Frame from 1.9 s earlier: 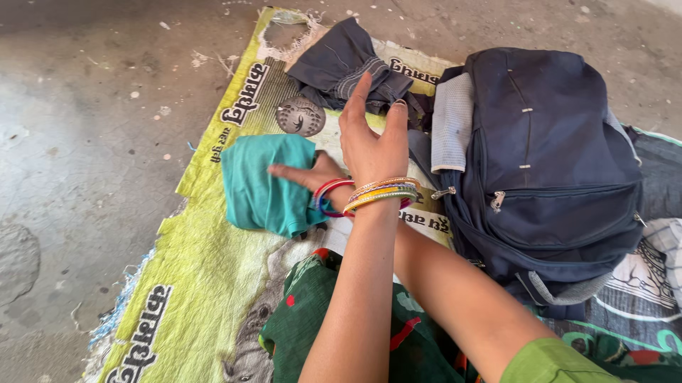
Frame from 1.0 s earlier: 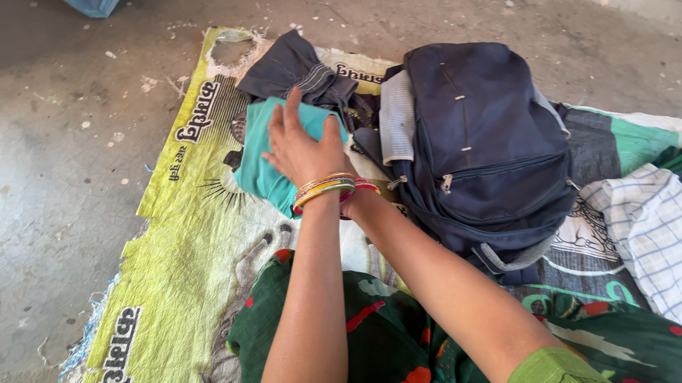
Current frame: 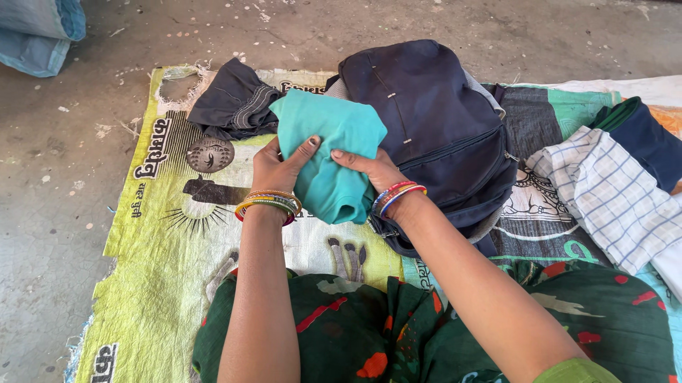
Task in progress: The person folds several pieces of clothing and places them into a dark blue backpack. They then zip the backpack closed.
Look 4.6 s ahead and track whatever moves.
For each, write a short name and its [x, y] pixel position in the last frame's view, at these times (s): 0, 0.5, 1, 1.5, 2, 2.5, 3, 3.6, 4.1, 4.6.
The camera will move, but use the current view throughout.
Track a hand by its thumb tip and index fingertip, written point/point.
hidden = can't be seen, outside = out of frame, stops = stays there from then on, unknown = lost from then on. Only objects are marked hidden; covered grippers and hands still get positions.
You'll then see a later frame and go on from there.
teal folded garment: [331, 149] [375, 152] [430, 158] [455, 155] [524, 146] [542, 152] [549, 151] [545, 143] [489, 150] [442, 167]
dark blue backpack: [432, 138] [432, 138] [432, 138] [432, 138] [432, 138] [435, 132] [430, 134] [446, 140] [466, 138] [488, 118]
left hand: [317, 141]/[308, 136] [361, 167]/[343, 130] [369, 174]/[366, 141] [380, 180]/[378, 151] [434, 211]/[436, 193] [426, 211]/[428, 185] [421, 202]/[416, 194] [428, 126]/[445, 105] [452, 121]/[491, 78] [448, 144]/[485, 113]
right hand: [336, 154]/[335, 144] [384, 157]/[380, 148] [448, 160]/[438, 153] [470, 159]/[455, 153] [535, 149]/[522, 149] [556, 154]/[544, 149] [564, 153]/[550, 150] [558, 155]/[541, 152] [507, 167]/[496, 156] [458, 174]/[448, 166]

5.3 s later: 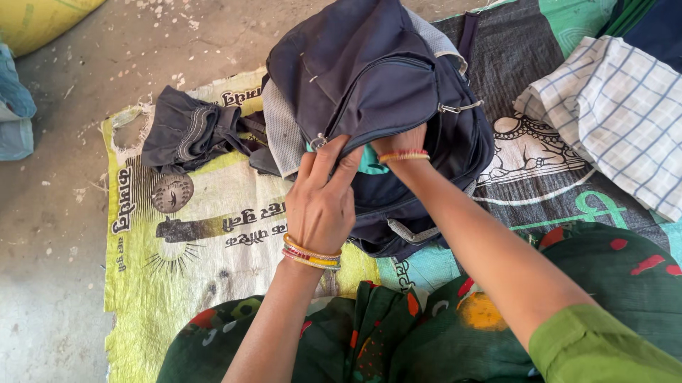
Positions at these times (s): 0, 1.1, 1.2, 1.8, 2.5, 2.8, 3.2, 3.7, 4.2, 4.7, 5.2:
teal folded garment: [368, 161] [368, 183] [305, 156] [303, 150] [353, 171] [380, 183] hidden hidden hidden hidden hidden
dark blue backpack: [375, 117] [362, 119] [360, 118] [356, 119] [358, 123] [357, 120] [343, 111] stops
dark grey garment: [190, 132] [190, 132] [190, 132] [190, 132] [190, 132] [190, 132] [190, 132] [190, 132] [190, 132] [194, 151] [211, 138]
left hand: [341, 182]/[360, 142] [349, 194]/[365, 153] [348, 194]/[365, 153] [343, 201]/[373, 169] [330, 211]/[356, 179] [337, 211]/[362, 182] [336, 244]/[358, 218] [288, 191]/[257, 157] [203, 186]/[183, 192] [178, 190]/[169, 197] [178, 199]/[159, 210]
right hand: [368, 108]/[375, 87] [365, 195]/[361, 159] [358, 191]/[356, 159] [338, 174]/[336, 160] [348, 168]/[341, 150] [384, 195]/[385, 175] [382, 206]/[372, 180] [298, 192]/[282, 175] [208, 190]/[173, 168] [210, 181]/[195, 170] [205, 155]/[211, 147]

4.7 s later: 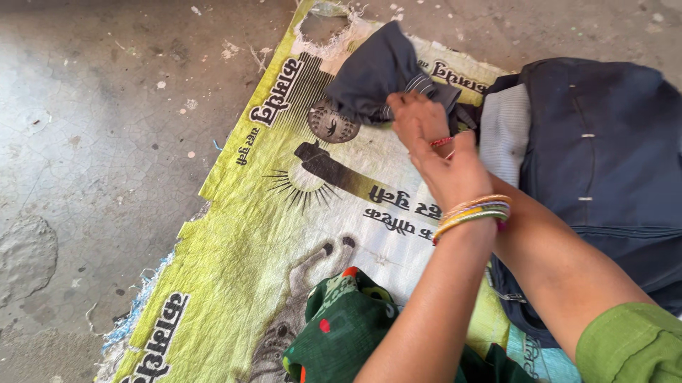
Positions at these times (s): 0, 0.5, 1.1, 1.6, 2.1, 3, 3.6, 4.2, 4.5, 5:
dark blue backpack: [591, 181] [591, 181] [591, 181] [591, 181] [591, 181] [591, 181] [591, 181] [591, 181] [591, 181] [608, 181]
dark grey garment: [384, 74] [446, 85] [600, 213] [646, 239] [643, 233] [629, 244] outside outside outside outside
left hand: [463, 134]/[416, 123] [432, 135]/[386, 124] [606, 228]/[540, 182] [658, 283]/[610, 185] [606, 258]/[621, 204] [628, 203]/[610, 202] [625, 276]/[593, 234] [604, 228]/[644, 199] [596, 219]/[636, 181] [619, 243]/[625, 232]
right hand: [398, 119]/[394, 98] [477, 110]/[476, 105] [661, 230]/[617, 215] [658, 271]/[648, 243] outside/[630, 242] [660, 256]/[630, 232] outside outside outside outside

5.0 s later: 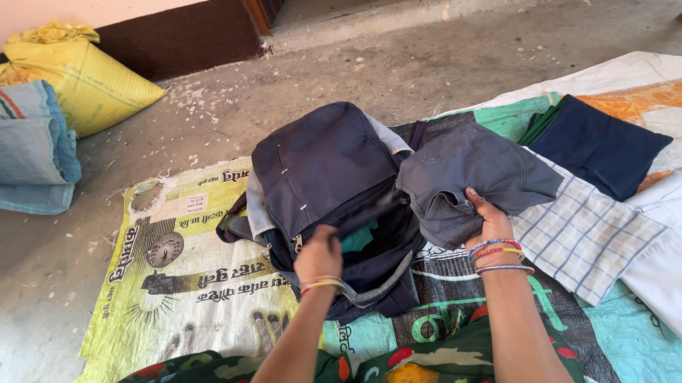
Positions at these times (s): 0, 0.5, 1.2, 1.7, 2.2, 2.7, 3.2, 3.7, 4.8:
dark blue backpack: [330, 202] [332, 204] [338, 205] [330, 193] [342, 184] [333, 191] [331, 192] [330, 193] [342, 196]
dark grey garment: [472, 179] [473, 179] [476, 171] [381, 239] [358, 239] [338, 248] [338, 233] hidden hidden
left hand: [336, 241]/[335, 232] [365, 286]/[355, 248] [314, 218]/[317, 209] [295, 139]/[299, 127] [330, 184]/[332, 177] [314, 187]/[317, 174] [320, 187]/[325, 173] [330, 198]/[334, 185] [370, 269]/[370, 249]
right hand: [469, 190]/[470, 182] [471, 189]/[472, 181] [474, 186]/[468, 180] [400, 246]/[398, 226] [369, 241]/[376, 233] [342, 236]/[344, 232] [332, 201]/[333, 199] [334, 210]/[343, 199] [402, 241]/[400, 230]

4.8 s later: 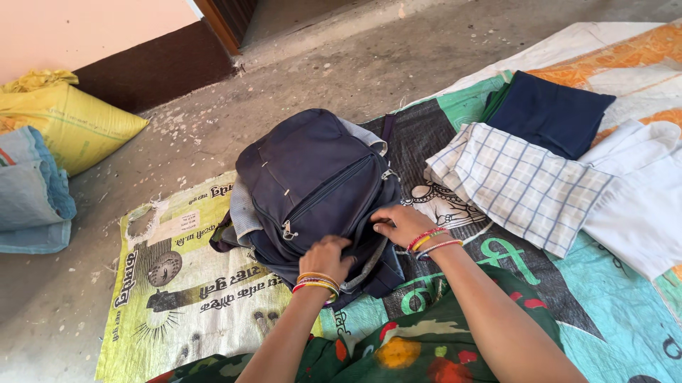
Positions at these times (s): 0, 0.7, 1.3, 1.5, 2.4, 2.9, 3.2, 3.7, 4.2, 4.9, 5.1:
white checked cloth: [517, 186] [517, 186] [499, 192] [498, 197] [348, 219] [346, 219] [378, 202] [408, 187] stops
left hand: [350, 260]/[348, 242] [400, 282]/[394, 233] [461, 279]/[465, 231] [464, 280]/[465, 235] [340, 216]/[318, 205] [325, 202]/[322, 202] [344, 220]/[348, 210] [339, 255]/[340, 257] [339, 264]/[346, 256] [346, 276]/[342, 253] [337, 272]/[344, 257]
right hand: [376, 229]/[374, 220] [509, 172]/[517, 146] [491, 191]/[521, 175] [490, 194]/[513, 179] [363, 207]/[375, 186] [336, 240]/[349, 201] [376, 207]/[381, 201] [406, 191]/[408, 187] stops

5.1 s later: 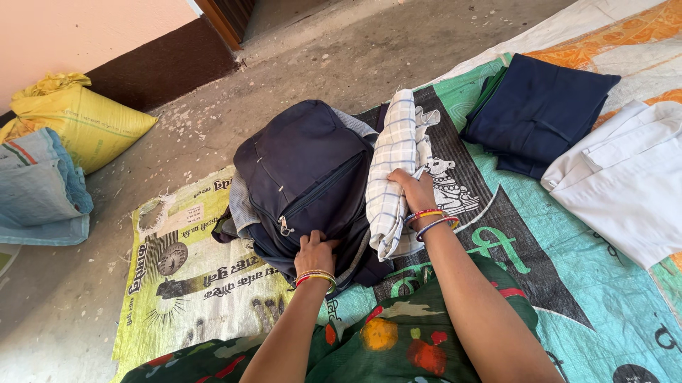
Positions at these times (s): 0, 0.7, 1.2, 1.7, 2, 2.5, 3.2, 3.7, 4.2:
white checked cloth: [394, 172] [395, 169] [398, 167] [397, 168] [398, 167] [397, 170] [397, 168] [398, 166] [377, 171]
left hand: [333, 256]/[339, 241] [324, 235]/[315, 235] [334, 244]/[337, 234] [332, 247]/[320, 216] [314, 241]/[310, 224] [292, 206]/[290, 205] [346, 250]/[336, 233] [313, 219]/[304, 215] [257, 168]/[271, 167]
right hand: [393, 175]/[400, 170] [393, 172]/[400, 170] [395, 172]/[402, 168] [395, 171]/[404, 168] [396, 171]/[403, 168] [394, 172]/[399, 169] [395, 171]/[402, 169] [396, 170]/[399, 164] [388, 182]/[382, 185]

